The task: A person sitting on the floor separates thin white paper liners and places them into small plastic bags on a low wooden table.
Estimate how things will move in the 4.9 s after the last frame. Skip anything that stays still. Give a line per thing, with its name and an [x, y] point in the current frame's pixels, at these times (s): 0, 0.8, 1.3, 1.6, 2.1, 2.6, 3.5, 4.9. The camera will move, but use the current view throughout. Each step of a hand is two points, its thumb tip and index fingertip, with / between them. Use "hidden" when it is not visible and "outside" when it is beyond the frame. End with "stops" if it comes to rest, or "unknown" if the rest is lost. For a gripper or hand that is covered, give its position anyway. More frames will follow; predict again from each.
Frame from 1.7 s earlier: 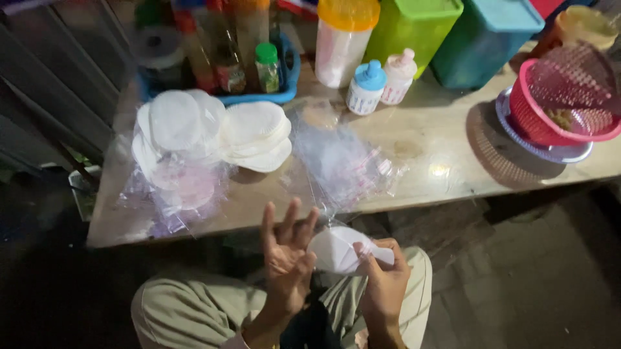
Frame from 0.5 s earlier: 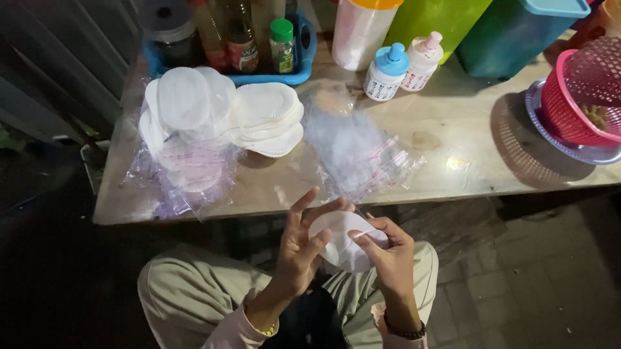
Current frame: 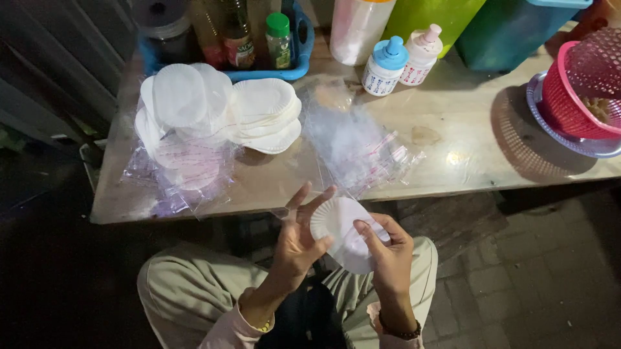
white oval paper liner: [346, 234] [348, 238] [347, 243] [346, 239] [349, 233] [350, 236] [357, 244] [337, 225]
small clear plastic bag: [337, 227] [343, 231] [333, 232] [337, 230] [338, 225] [348, 228] [356, 240] [339, 228]
left hand: [330, 236]/[309, 185] [323, 231]/[313, 184] [321, 225]/[319, 187] [327, 226]/[325, 187] [330, 228]/[322, 185] [331, 228]/[317, 188] [344, 236]/[337, 197] [341, 234]/[352, 217]
right hand: [358, 224]/[360, 223] [347, 236]/[356, 235] [343, 236]/[360, 243] [344, 235]/[359, 241] [354, 230]/[369, 244] [355, 237]/[359, 239] [360, 240]/[371, 250] [347, 242]/[349, 233]

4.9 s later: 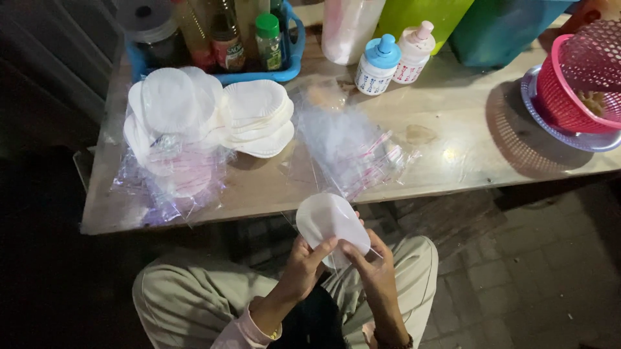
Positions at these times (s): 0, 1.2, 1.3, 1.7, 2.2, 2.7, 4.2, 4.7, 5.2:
white oval paper liner: [332, 229] [354, 204] [358, 196] [256, 80] [213, 108] stops
small clear plastic bag: [333, 233] [364, 215] [368, 207] [272, 92] [227, 120] stops
orange-handled scissors: hidden hidden hidden hidden hidden hidden [147, 124] [173, 105] [188, 116]
left hand: [336, 237]/[347, 219] [112, 138]/[71, 111] [91, 109]/[57, 86] [141, 123]/[138, 115] [165, 140]/[166, 135] [187, 159]/[177, 132] [107, 114]/[113, 115] [136, 121]/[139, 119] [118, 165]/[120, 153]
right hand: [343, 245]/[346, 235] [363, 226]/[363, 219] [366, 220]/[368, 210] [282, 108]/[283, 112] [258, 126]/[251, 89] [184, 172]/[163, 136] [222, 161]/[215, 133] [218, 162]/[208, 120] [281, 117]/[295, 84]

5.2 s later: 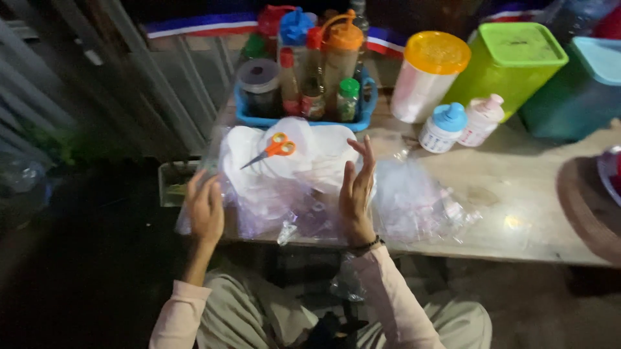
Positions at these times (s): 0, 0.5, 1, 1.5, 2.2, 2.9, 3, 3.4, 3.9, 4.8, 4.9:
small clear plastic bag: hidden hidden hidden [350, 226] [363, 213] [358, 216] [355, 216] [356, 219] [371, 241] [356, 222] [358, 221]
left hand: [215, 183]/[217, 174] [211, 218]/[206, 202] [313, 261]/[311, 249] [362, 253]/[363, 228] [378, 237]/[375, 211] [376, 235]/[371, 213] [376, 234]/[370, 212] [372, 233]/[369, 211] [362, 238]/[374, 231] [357, 230]/[358, 227] [358, 228]/[358, 227]
right hand: [353, 164]/[368, 138] [360, 233]/[357, 207] [345, 257]/[322, 239] [379, 237]/[379, 208] [425, 211]/[427, 194] [454, 193]/[452, 189] [467, 195]/[469, 192] [443, 219]/[462, 207] [394, 252]/[408, 225] [352, 142]/[370, 152] [358, 142]/[374, 150]

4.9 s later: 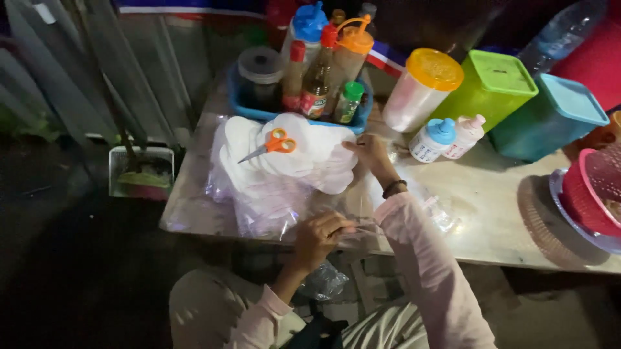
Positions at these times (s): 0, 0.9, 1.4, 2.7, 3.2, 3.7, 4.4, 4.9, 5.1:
white oval paper liner: [330, 145] [417, 174] [417, 298] [415, 287] [393, 269] [388, 272] [368, 309] [363, 304] [368, 307]
small clear plastic bag: [355, 221] [339, 215] [375, 233] [383, 248] [387, 260] [386, 265] [358, 285] [345, 278] [353, 282]
left hand: [356, 228]/[355, 227] [343, 214]/[344, 212] [374, 245]/[379, 243] [379, 250]/[386, 248] [384, 264]/[393, 261] [383, 286]/[396, 277] [350, 284]/[354, 259] [358, 286]/[355, 259] [367, 293]/[363, 262]
right hand: [345, 143]/[359, 153] [453, 181]/[447, 187] [451, 308]/[440, 318] [448, 307]/[434, 304] [418, 294]/[411, 284] [397, 296]/[395, 284] [374, 308]/[377, 287] [365, 304]/[370, 307] [368, 301]/[373, 305]

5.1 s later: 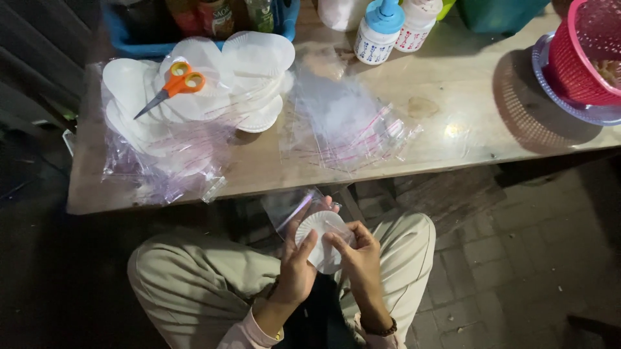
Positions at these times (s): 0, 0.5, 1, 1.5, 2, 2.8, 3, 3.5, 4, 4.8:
white oval paper liner: [325, 241] [328, 250] [324, 245] [324, 247] [326, 240] [317, 230] [313, 226] [314, 220] [166, 53] [211, 76]
small clear plastic bag: [306, 220] [312, 233] [311, 231] [316, 235] [322, 236] [316, 228] [312, 229] [323, 227] [176, 74] [208, 96]
left hand: [314, 231]/[311, 197] [290, 222]/[289, 183] [265, 207]/[281, 182] [265, 207]/[281, 181] [277, 217]/[289, 186] [316, 232]/[322, 203] [312, 227]/[317, 200] [327, 243]/[332, 221] [170, 96]/[125, 59] [141, 107]/[152, 101]
right hand: [328, 234]/[335, 236] [330, 239]/[338, 243] [333, 234]/[334, 236] [335, 240]/[336, 223] [336, 238]/[347, 241] [333, 240]/[343, 243] [334, 244]/[339, 245] [336, 240]/[343, 228] [344, 247]/[341, 231] [351, 250]/[346, 236]

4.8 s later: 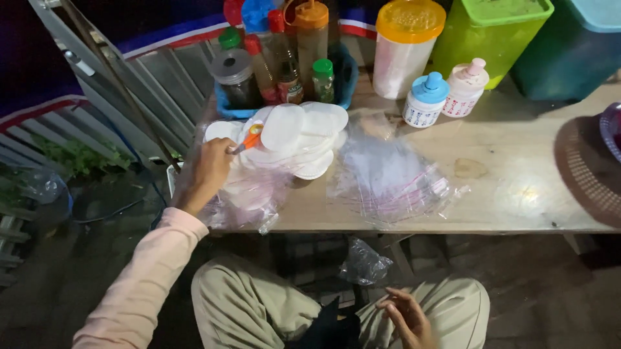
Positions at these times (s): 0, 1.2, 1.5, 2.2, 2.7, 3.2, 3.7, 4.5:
orange-handled scissors: [246, 142] [259, 140] stops
white oval paper liner: [322, 118] [322, 118] [322, 118] [352, 121] [383, 271] [380, 263] [372, 254] [364, 257]
small clear plastic bag: hidden [354, 210] [343, 216] [334, 204] [357, 225] [375, 249] [377, 251] [371, 258]
left hand: [227, 154]/[235, 150] [352, 232]/[358, 208] [336, 231]/[340, 229] [325, 213]/[335, 207] [355, 219]/[358, 216] [356, 235]/[368, 220] [368, 257]/[376, 241] [355, 261]/[360, 252]
right hand: [391, 305]/[387, 289] [382, 206]/[376, 188] [400, 188]/[392, 171] [383, 126]/[389, 126] [417, 297]/[417, 292] [401, 292]/[404, 282] [380, 280]/[389, 270] [375, 277]/[379, 270]

